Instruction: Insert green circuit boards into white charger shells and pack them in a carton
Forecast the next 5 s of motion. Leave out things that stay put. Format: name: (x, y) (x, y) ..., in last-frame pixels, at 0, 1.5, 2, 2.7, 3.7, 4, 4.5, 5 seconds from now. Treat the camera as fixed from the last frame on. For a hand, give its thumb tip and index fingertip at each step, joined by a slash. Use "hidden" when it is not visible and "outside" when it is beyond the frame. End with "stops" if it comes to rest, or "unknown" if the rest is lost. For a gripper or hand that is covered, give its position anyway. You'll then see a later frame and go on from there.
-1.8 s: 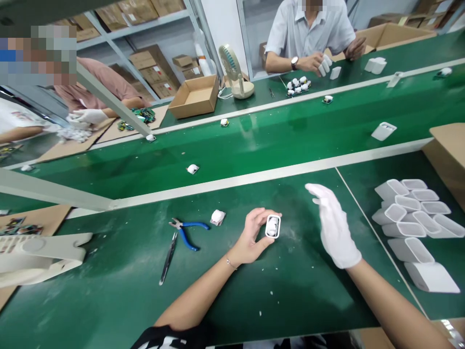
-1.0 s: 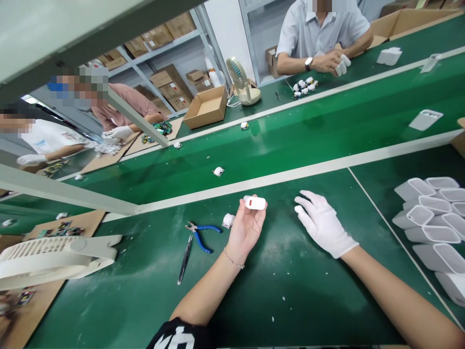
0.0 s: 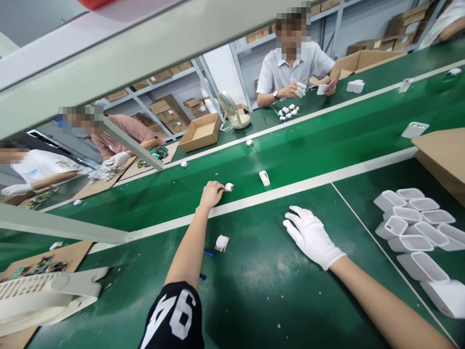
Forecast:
white charger shell: (392, 228) (327, 220) (269, 232) (270, 238) (278, 245) (273, 244) stops
circuit board with white pad: (229, 187) hidden (297, 222) (278, 238) (275, 244) (268, 244) stops
left hand: (223, 190)/(226, 191) (346, 225)/(333, 219) (268, 225)/(269, 225) (270, 228)/(275, 229) (277, 234)/(281, 241) (276, 233)/(276, 240) (277, 232)/(281, 239) (276, 230)/(276, 237)
right hand: (287, 223)/(286, 217) (306, 212)/(309, 211) (298, 223)/(294, 213) (288, 242)/(284, 234) (287, 238)/(278, 222) (277, 266)/(269, 234) (285, 258)/(283, 221) (284, 258)/(274, 229)

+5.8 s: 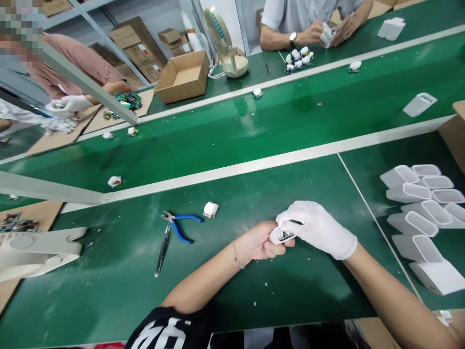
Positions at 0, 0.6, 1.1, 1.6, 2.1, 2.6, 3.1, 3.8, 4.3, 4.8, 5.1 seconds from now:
white charger shell: (282, 235) (281, 232) (280, 228) (277, 225) (285, 225) (265, 206) (266, 210) (280, 221) (247, 145) stops
white charger shell: (399, 176) (399, 176) (399, 176) (399, 176) (399, 176) (399, 176) (399, 176) (399, 176) (399, 176) (379, 180) (322, 191)
circuit board with white pad: (285, 235) (282, 233) (279, 228) (275, 223) hidden hidden hidden hidden hidden hidden hidden
left hand: (290, 231)/(292, 238) (288, 215)/(285, 225) (284, 214)/(284, 220) (281, 211)/(282, 217) (278, 230)/(289, 217) (250, 192)/(275, 205) (252, 195)/(274, 212) (266, 215)/(288, 227) (255, 154)/(248, 145) (262, 203)/(263, 186) (251, 220)/(248, 192)
right hand: (281, 221)/(281, 230) (278, 232)/(270, 216) (282, 214)/(270, 207) unknown

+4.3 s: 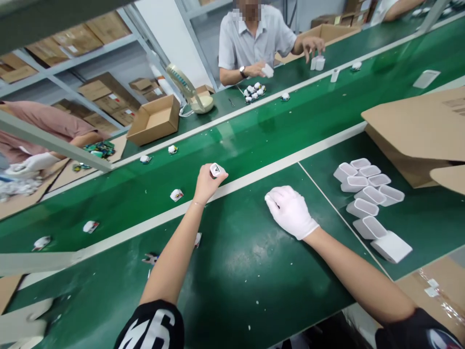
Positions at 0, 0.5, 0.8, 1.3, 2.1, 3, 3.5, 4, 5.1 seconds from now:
white charger shell: (344, 173) (330, 178) (287, 198) (204, 236) (215, 233) (217, 238) (208, 247) (205, 259) (203, 255)
circuit board with white pad: (177, 195) (177, 195) (177, 195) (197, 200) (228, 208) (221, 237) (213, 246) (214, 257) (208, 255)
left hand: (226, 177)/(219, 171) (234, 221)/(233, 205) (231, 240)/(222, 214) (210, 243)/(202, 231) (220, 239)/(216, 222) (223, 243)/(223, 226) (218, 253)/(220, 231) (223, 265)/(218, 242) (213, 267)/(226, 237)
right hand: (268, 196)/(268, 203) (318, 176)/(320, 182) (220, 238)/(219, 225) (197, 184)/(188, 184) (238, 211)/(228, 201) (232, 242)/(221, 231) (221, 253)/(212, 241) (200, 262)/(207, 237) (216, 257)/(214, 250)

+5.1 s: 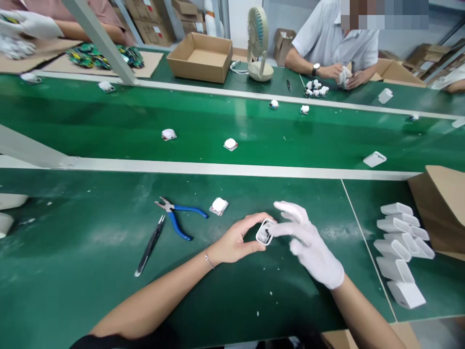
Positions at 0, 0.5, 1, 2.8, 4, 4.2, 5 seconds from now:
white charger shell: (266, 233) (259, 217) (236, 166) (345, 157) stops
white charger shell: (392, 249) (392, 249) hidden (322, 224) (275, 223) (276, 224) (284, 237)
circuit board with white pad: (230, 144) (230, 144) (251, 143) hidden (289, 225) (290, 225) (290, 235)
left hand: (269, 248)/(275, 222) (260, 228)/(261, 194) (225, 152)/(239, 156) (334, 230)/(332, 225) (275, 222)/(286, 209) (280, 226)/(286, 206) (288, 237)/(293, 224)
right hand: (285, 242)/(269, 231) (300, 171)/(281, 170) (250, 151)/(249, 144) unknown

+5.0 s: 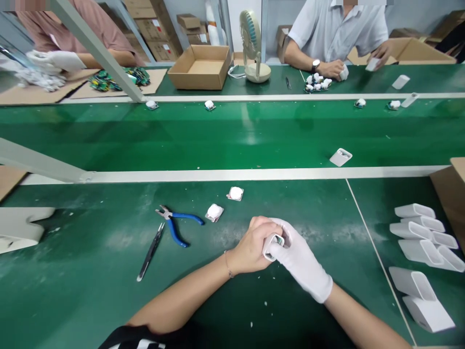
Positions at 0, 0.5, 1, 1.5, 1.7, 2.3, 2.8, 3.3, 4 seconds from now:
white charger shell: (272, 247) (277, 253) (274, 250) (272, 233) (262, 171) (260, 158) stops
white charger shell: (429, 313) (429, 313) (429, 313) (429, 313) (429, 313) (284, 283) (239, 239) (233, 262) (233, 275)
circuit board with white pad: (275, 246) (278, 252) (274, 249) (267, 231) hidden hidden hidden hidden hidden
circuit board with white pad: (235, 194) (235, 194) (235, 194) (235, 194) (235, 194) (235, 194) (233, 194) (256, 272) (244, 285)
left hand: (280, 246)/(282, 233) (281, 252)/(290, 240) (284, 254)/(283, 224) (276, 240)/(276, 204) (268, 180)/(268, 161) (278, 339)/(304, 289) (239, 258)/(239, 237) (213, 269)/(235, 266) (227, 282)/(240, 276)
right hand: (267, 240)/(262, 222) (269, 244)/(267, 229) (275, 238)/(269, 219) (327, 234)/(312, 222) (457, 307)/(454, 288) (313, 331)/(306, 300) (233, 199)/(232, 193) (255, 282)/(256, 260) (240, 299)/(241, 282)

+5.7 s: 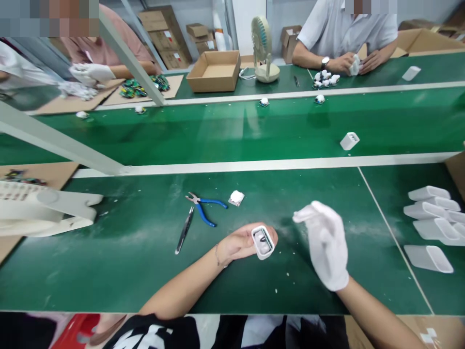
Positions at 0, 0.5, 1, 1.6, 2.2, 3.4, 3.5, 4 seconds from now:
white charger shell: (262, 241) (252, 217) (252, 201) (252, 148) stops
white charger shell: (428, 258) (428, 258) (428, 258) (373, 244) (261, 247) (264, 238) (265, 242) (269, 249)
circuit board with white pad: (236, 198) (236, 198) (236, 198) (236, 198) (234, 200) (270, 240) (270, 242) (270, 250)
left hand: (254, 245)/(268, 245) (250, 212)/(257, 202) (249, 196)/(252, 187) (274, 201)/(273, 174) (266, 253)/(268, 241) (261, 236)/(269, 226) (262, 238)/(270, 228) (275, 251)/(277, 240)
right hand: (318, 230)/(312, 205) (297, 217)/(289, 205) (302, 234)/(292, 225) (369, 252)/(367, 257) (242, 200)/(227, 198) (273, 249)/(267, 239) (272, 251)/(264, 241) (265, 240)/(260, 220)

